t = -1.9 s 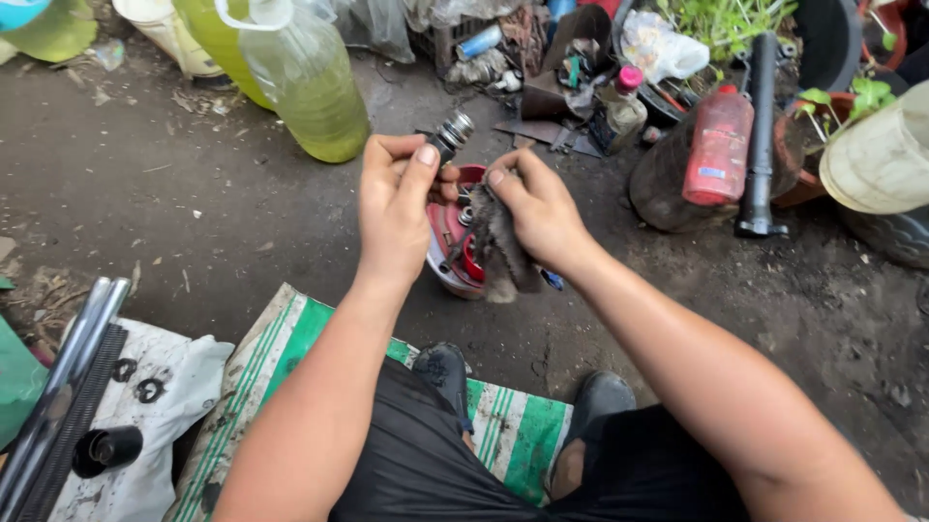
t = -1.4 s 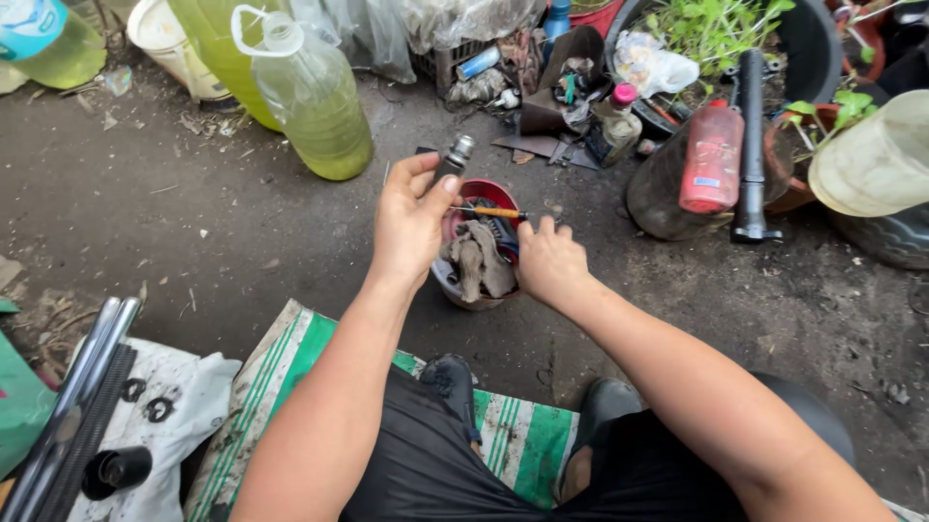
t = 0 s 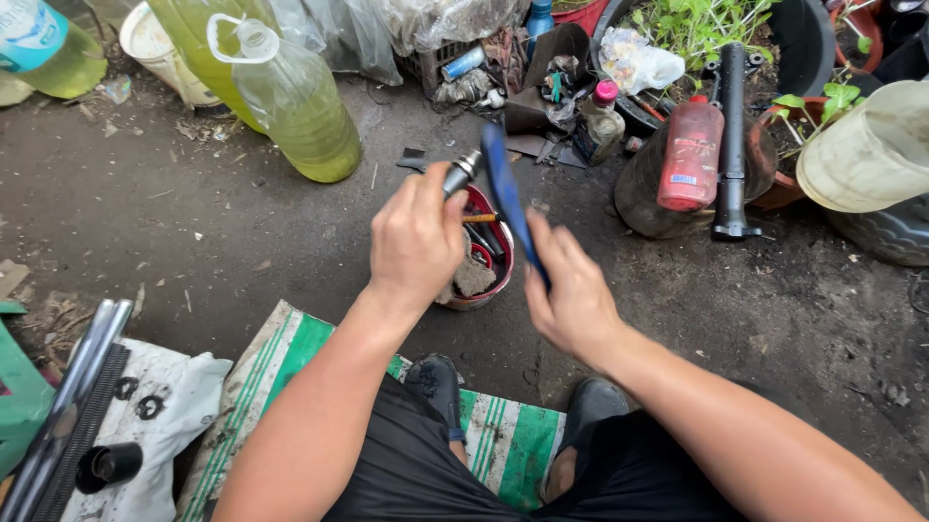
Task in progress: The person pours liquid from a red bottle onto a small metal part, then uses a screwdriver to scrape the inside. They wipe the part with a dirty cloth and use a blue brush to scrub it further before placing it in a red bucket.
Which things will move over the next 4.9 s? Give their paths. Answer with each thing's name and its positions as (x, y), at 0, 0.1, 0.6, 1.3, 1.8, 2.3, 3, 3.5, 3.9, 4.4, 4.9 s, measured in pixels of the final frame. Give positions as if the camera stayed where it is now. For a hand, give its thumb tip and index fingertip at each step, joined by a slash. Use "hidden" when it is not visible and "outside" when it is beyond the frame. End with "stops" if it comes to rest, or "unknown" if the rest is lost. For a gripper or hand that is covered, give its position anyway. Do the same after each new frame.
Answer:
small dark metal cylinder with silver tip: (459, 175) (437, 171) (443, 177) (458, 191) (441, 183) (447, 197) (437, 197) (429, 193) (484, 238) (482, 215) (457, 207)
blue scrub brush: (509, 200) (516, 233) (513, 229) (505, 194) (522, 209) (524, 186) (477, 195) (507, 218) (547, 163) (502, 160) (495, 214)
left hand: (458, 190)/(447, 165) (437, 185)/(424, 163) (440, 189)/(432, 168) (456, 200)/(451, 183) (429, 194)/(443, 195) (448, 207)/(445, 192) (443, 201)/(455, 203) (414, 185)/(448, 207) (475, 223)/(499, 258) (487, 230)/(477, 203) (466, 213)/(457, 189)
right hand: (530, 267)/(525, 212) (540, 287)/(531, 240) (533, 279)/(525, 237) (512, 248)/(515, 205) (534, 256)/(533, 218) (535, 247)/(532, 211) (498, 234)/(494, 207) (528, 248)/(526, 226) (520, 225)/(510, 211) (536, 204)/(518, 193) (517, 250)/(514, 242)

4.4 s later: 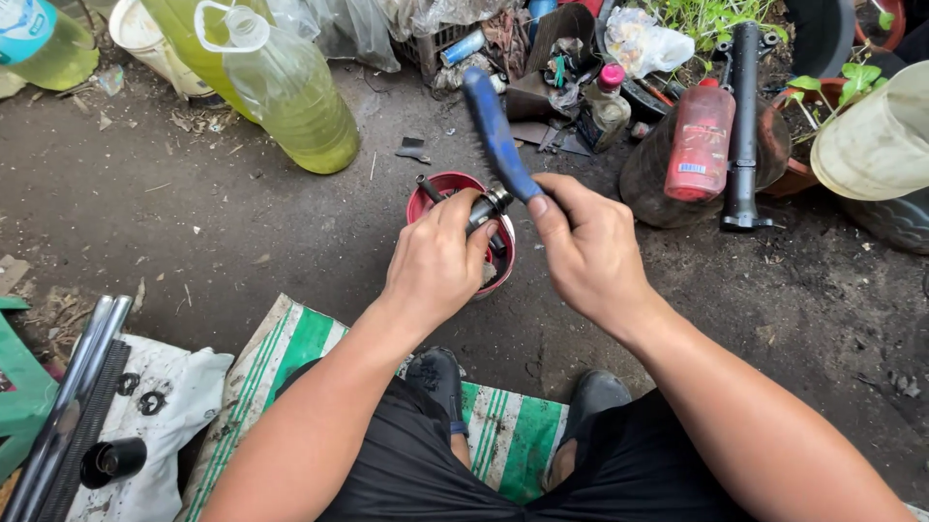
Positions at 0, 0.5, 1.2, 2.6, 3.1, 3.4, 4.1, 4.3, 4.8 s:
small dark metal cylinder with silver tip: (485, 207) (459, 198) (458, 190) (493, 213) (474, 191) (454, 184) (525, 245) (532, 235) (517, 199)
blue scrub brush: (504, 152) (503, 205) (505, 205) (557, 143) (503, 148) (527, 118) (600, 178) (615, 168) (561, 144)
left hand: (490, 223)/(480, 195) (469, 205)/(459, 179) (467, 201)/(457, 178) (480, 195)/(494, 242) (479, 201)/(476, 176) (461, 195)/(453, 178) (508, 219)/(523, 271) (545, 245)/(539, 225) (515, 216)/(507, 183)
right hand: (542, 196)/(522, 184) (522, 244)/(519, 235) (522, 238)/(519, 229) (525, 206)/(524, 193) (531, 191)/(521, 208) (541, 166)/(540, 190) (541, 256)/(539, 221) (557, 241)/(557, 214) (579, 193)/(564, 187)

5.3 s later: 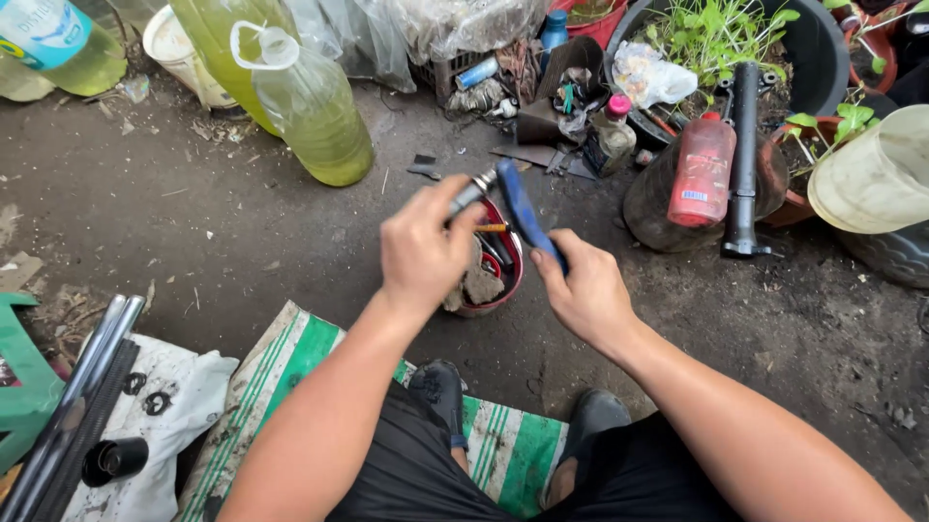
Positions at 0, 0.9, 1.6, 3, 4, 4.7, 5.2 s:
small dark metal cylinder with silver tip: (469, 194) (509, 256) (514, 251) hidden (347, 207) (372, 206) (370, 193)
dirty gray-brown cloth: (476, 283) (476, 283) (476, 283) (469, 274) (389, 179) (405, 180) (399, 167)
blue scrub brush: (527, 218) (568, 206) (573, 213) (535, 217) (518, 239) (486, 236) (515, 217)
left hand: (480, 203)/(469, 181) (494, 247)/(526, 230) (501, 235)/(519, 235) (481, 258)/(445, 253) (356, 177)/(342, 191) (381, 177)/(368, 194) (380, 162)/(362, 183)
right hand: (540, 252)/(543, 245) (514, 278)/(524, 245) (519, 271)/(529, 238) (554, 257)/(557, 232) (544, 275)/(539, 244) (521, 284)/(511, 250) (540, 260)/(538, 222)

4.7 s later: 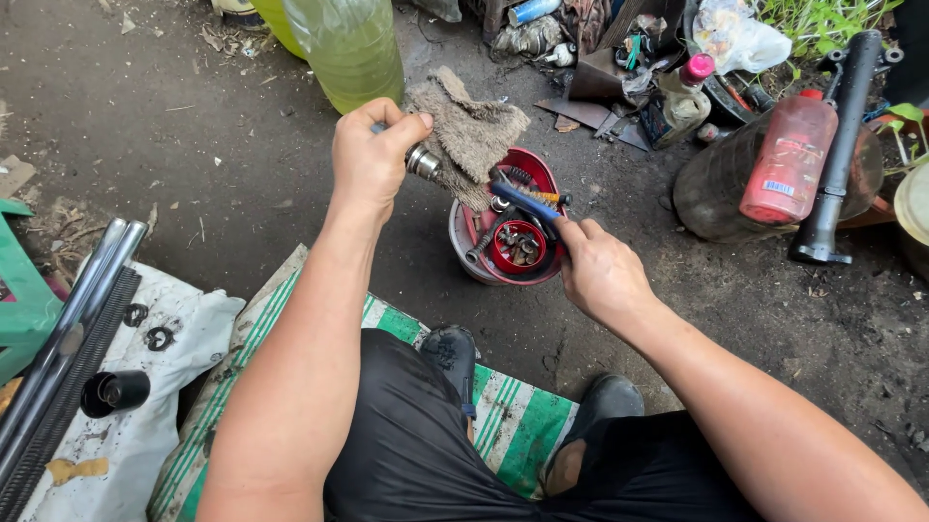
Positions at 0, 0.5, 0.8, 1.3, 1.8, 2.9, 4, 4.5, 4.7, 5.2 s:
small dark metal cylinder with silver tip: (414, 157) (414, 141) (407, 128) (375, 109) (372, 105) (393, 114) (471, 206) (463, 184) (474, 182) (473, 180)
dirty gray-brown cloth: (467, 133) (464, 118) (466, 97) (432, 78) (430, 78) (446, 88) (518, 229) stops
blue scrub brush: (533, 204) (569, 186) (563, 191) (570, 188) (512, 213) (544, 197) (577, 189) (542, 222) (549, 225) (549, 225)
left hand: (428, 123)/(410, 142) (430, 105)/(407, 128) (422, 86)/(394, 122) (394, 76)/(357, 113) (387, 73)/(350, 106) (412, 76)/(379, 109) (482, 180)/(463, 193) (471, 148)/(454, 174) (482, 160)/(463, 171) (478, 184)/(470, 164)
right hand: (565, 264)/(559, 224) (591, 240)/(595, 196) (585, 251)/(590, 210) (579, 243)/(582, 243) (542, 254)/(556, 249) (569, 242)/(575, 244) (588, 243)/(585, 224) (566, 250)/(579, 221) (575, 240)/(587, 219) (579, 251)/(585, 233)

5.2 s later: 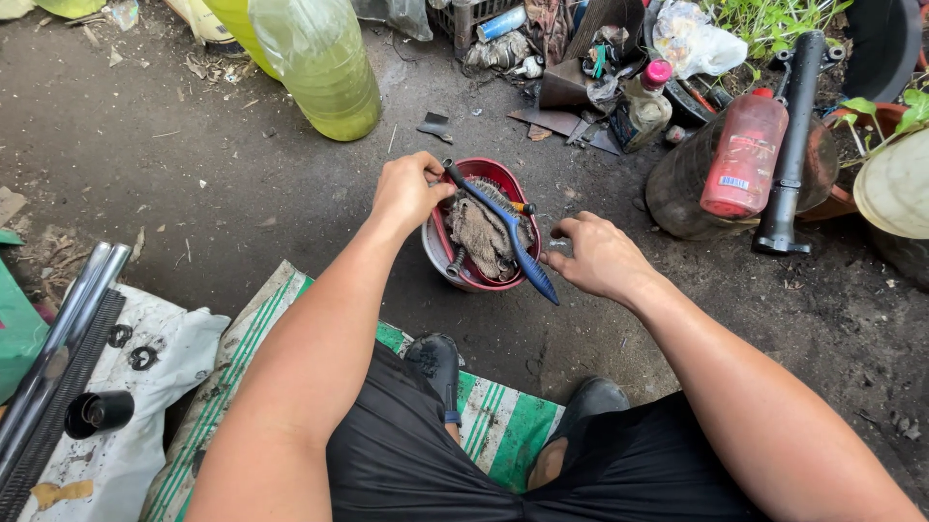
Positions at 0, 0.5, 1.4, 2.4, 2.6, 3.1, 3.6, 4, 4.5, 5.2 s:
left hand: (449, 193)/(440, 174) (438, 170)/(430, 151) (462, 171)/(472, 151) (456, 165)/(459, 147) (467, 155)/(456, 149) (447, 158)/(454, 150) (434, 168)/(431, 117) (445, 175)/(453, 129) (383, 107)/(482, 153) (494, 161)/(581, 145)
right hand: (547, 253)/(555, 235) (555, 250)/(563, 234) (559, 250)/(565, 231) (566, 251)/(571, 234) (566, 251)/(571, 234) (567, 252)/(573, 234) (566, 251)/(573, 235) (566, 252)/(573, 236) (569, 250)/(575, 232) (576, 171)/(576, 124)

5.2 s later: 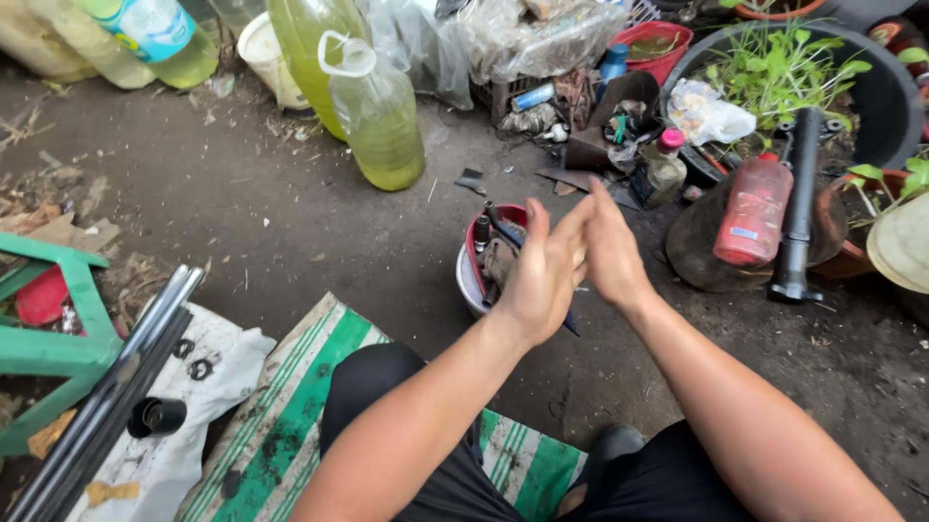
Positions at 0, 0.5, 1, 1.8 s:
left hand: (524, 199)/(598, 192) (521, 200)/(551, 209) (486, 294)/(522, 279) (500, 333)/(503, 310)
right hand: (594, 215)/(595, 178) (602, 294)/(566, 198) (740, 302)/(732, 326) (763, 361)/(732, 353)

